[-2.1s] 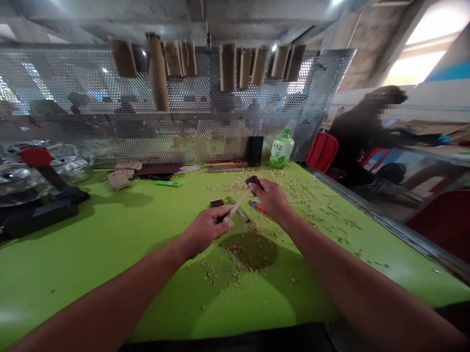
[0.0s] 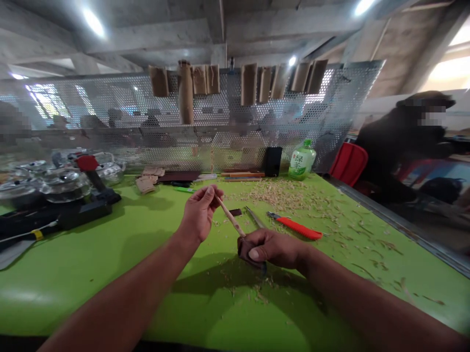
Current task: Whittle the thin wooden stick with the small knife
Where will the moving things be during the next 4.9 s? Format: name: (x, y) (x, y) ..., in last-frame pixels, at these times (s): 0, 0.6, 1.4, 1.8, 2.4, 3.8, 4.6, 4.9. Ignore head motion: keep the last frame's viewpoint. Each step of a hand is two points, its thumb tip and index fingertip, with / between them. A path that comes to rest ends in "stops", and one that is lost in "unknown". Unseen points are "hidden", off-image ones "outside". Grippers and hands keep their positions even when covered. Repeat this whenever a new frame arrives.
thin carved wooden stick: (231, 217) (230, 210) (230, 214) (206, 208) (213, 215) (219, 221) (229, 226) (229, 226)
dark folded sandpaper piece: (248, 251) (245, 245) (240, 252) (247, 227) stops
orange utility knife: (295, 226) (295, 226) (295, 226) (295, 226) hidden (290, 197) (260, 205) (256, 211)
slim gray metal file: (255, 218) (255, 218) (255, 218) (255, 218) (261, 219) (270, 234) stops
left hand: (215, 187)/(215, 188) (231, 200)/(226, 190) (233, 202)/(228, 199) (210, 187)/(210, 187) (225, 202)/(226, 196) (232, 203)/(233, 200) (240, 208)/(242, 201) (242, 211)/(241, 217)
right hand: (251, 257)/(252, 262) (247, 252)/(245, 258) (247, 262)/(240, 265) (255, 211)/(257, 214) (269, 211)/(267, 205) (281, 201)/(284, 199) (257, 207)/(252, 204) (253, 210)/(254, 212)

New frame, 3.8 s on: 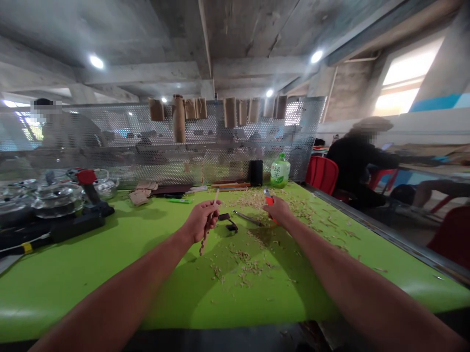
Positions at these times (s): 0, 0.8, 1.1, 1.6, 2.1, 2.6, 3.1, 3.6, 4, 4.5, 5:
thin carved wooden stick: (209, 223) (217, 226) (217, 224) (219, 227) (220, 230) stops
orange utility knife: (269, 200) (240, 202) (239, 209) (241, 211) (244, 207) (257, 199) (243, 212) (246, 206) (258, 198) (243, 210) (246, 205)
left hand: (219, 206)/(221, 204) (226, 208)/(228, 204) (228, 211)/(228, 216) (229, 211)/(232, 208) (231, 213)/(235, 212) (233, 215)/(237, 208) (234, 215)/(235, 210) (233, 218)/(236, 208) (232, 215)/(236, 210) (232, 215)/(235, 212) (232, 217)/(236, 214)
right hand: (264, 205)/(267, 204) (241, 208)/(237, 206) (239, 212)/(240, 214) (242, 212)/(240, 213) (246, 209)/(244, 211) (257, 200)/(255, 200) (244, 212)/(243, 214) (248, 206)/(246, 207) (260, 200)/(257, 199) (245, 211)/(243, 213) (250, 204)/(247, 205)

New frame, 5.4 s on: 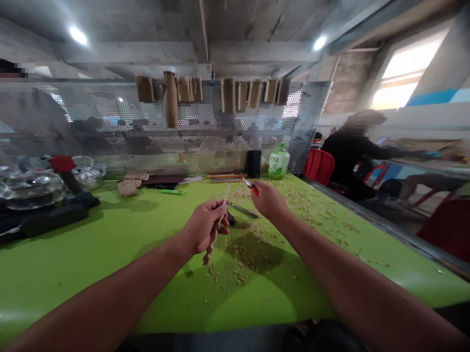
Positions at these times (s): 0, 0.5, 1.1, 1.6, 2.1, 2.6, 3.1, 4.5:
thin carved wooden stick: (217, 224) (217, 224) (219, 226) (219, 223) (218, 226) (223, 236) (219, 223) (220, 228)
orange utility knife: (254, 191) (240, 202) (245, 194) (251, 195) (240, 202) (261, 185) (240, 205) (240, 201)
right hand: (255, 192)/(251, 190) (241, 203)/(239, 204) (253, 194)/(249, 194) (249, 196)/(245, 194) (242, 202)/(239, 204) (263, 191)/(258, 191) (239, 204)/(236, 206) (241, 202)/(238, 204)

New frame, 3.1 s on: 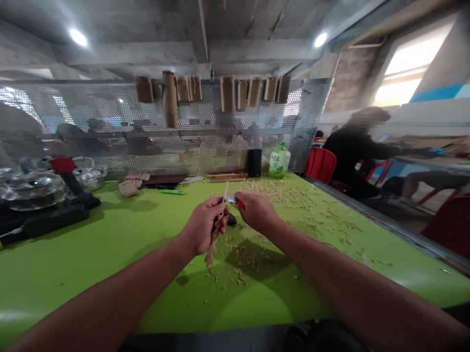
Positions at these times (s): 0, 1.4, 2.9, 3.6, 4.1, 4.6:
orange utility knife: (240, 204) (241, 200) (242, 199) (242, 201) (241, 201) (268, 182)
left hand: (227, 206)/(230, 205) (231, 209)/(234, 211) (231, 209)/(233, 204) (231, 209)/(233, 202) (231, 209)/(232, 202) (235, 214)/(236, 205)
right hand: (239, 204)/(237, 206) (242, 202)/(239, 203) (243, 199)/(241, 200) (242, 200)/(238, 200) (242, 200)/(240, 202) (268, 187)/(264, 186)

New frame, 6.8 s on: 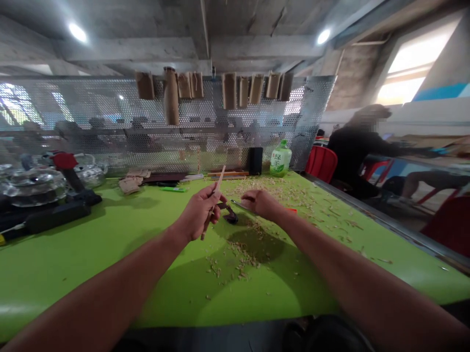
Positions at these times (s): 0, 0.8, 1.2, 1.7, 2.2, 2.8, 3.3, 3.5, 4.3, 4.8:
thin carved wooden stick: (214, 199) (207, 194) (210, 196) (218, 200) (229, 204) (229, 209) (228, 210) (229, 206) stops
dark folded sandpaper piece: (231, 217) (240, 198) (226, 206) (239, 192) (243, 186) (234, 195) (234, 196) (241, 186) (238, 189) (243, 185)
left hand: (223, 194)/(226, 188) (219, 195)/(217, 191) (225, 198)/(219, 197) (229, 201)/(228, 200) (235, 206)/(231, 212) (235, 210)/(230, 217) (232, 209)/(228, 217) (232, 209)/(229, 216) (231, 214)/(230, 213) (230, 207)/(229, 214)
right hand: (243, 202)/(241, 202) (242, 201)/(237, 193) (233, 201)/(227, 193) (235, 192)/(239, 196) (240, 189)/(244, 195) (238, 190)/(244, 196) (237, 192)/(245, 199) (237, 192)/(244, 199) (237, 192)/(243, 199) (239, 190)/(247, 197)

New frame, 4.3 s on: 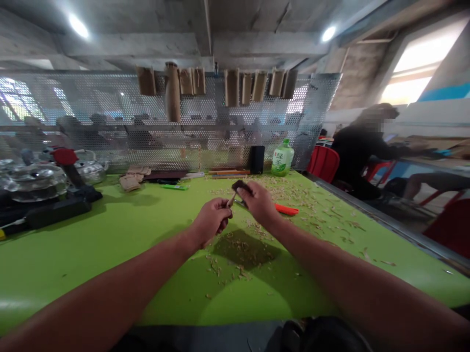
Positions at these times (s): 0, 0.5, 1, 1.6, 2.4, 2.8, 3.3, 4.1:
dark folded sandpaper piece: (240, 187) (245, 182) (247, 179) (236, 192) (235, 192) (245, 180) (240, 184) (240, 183)

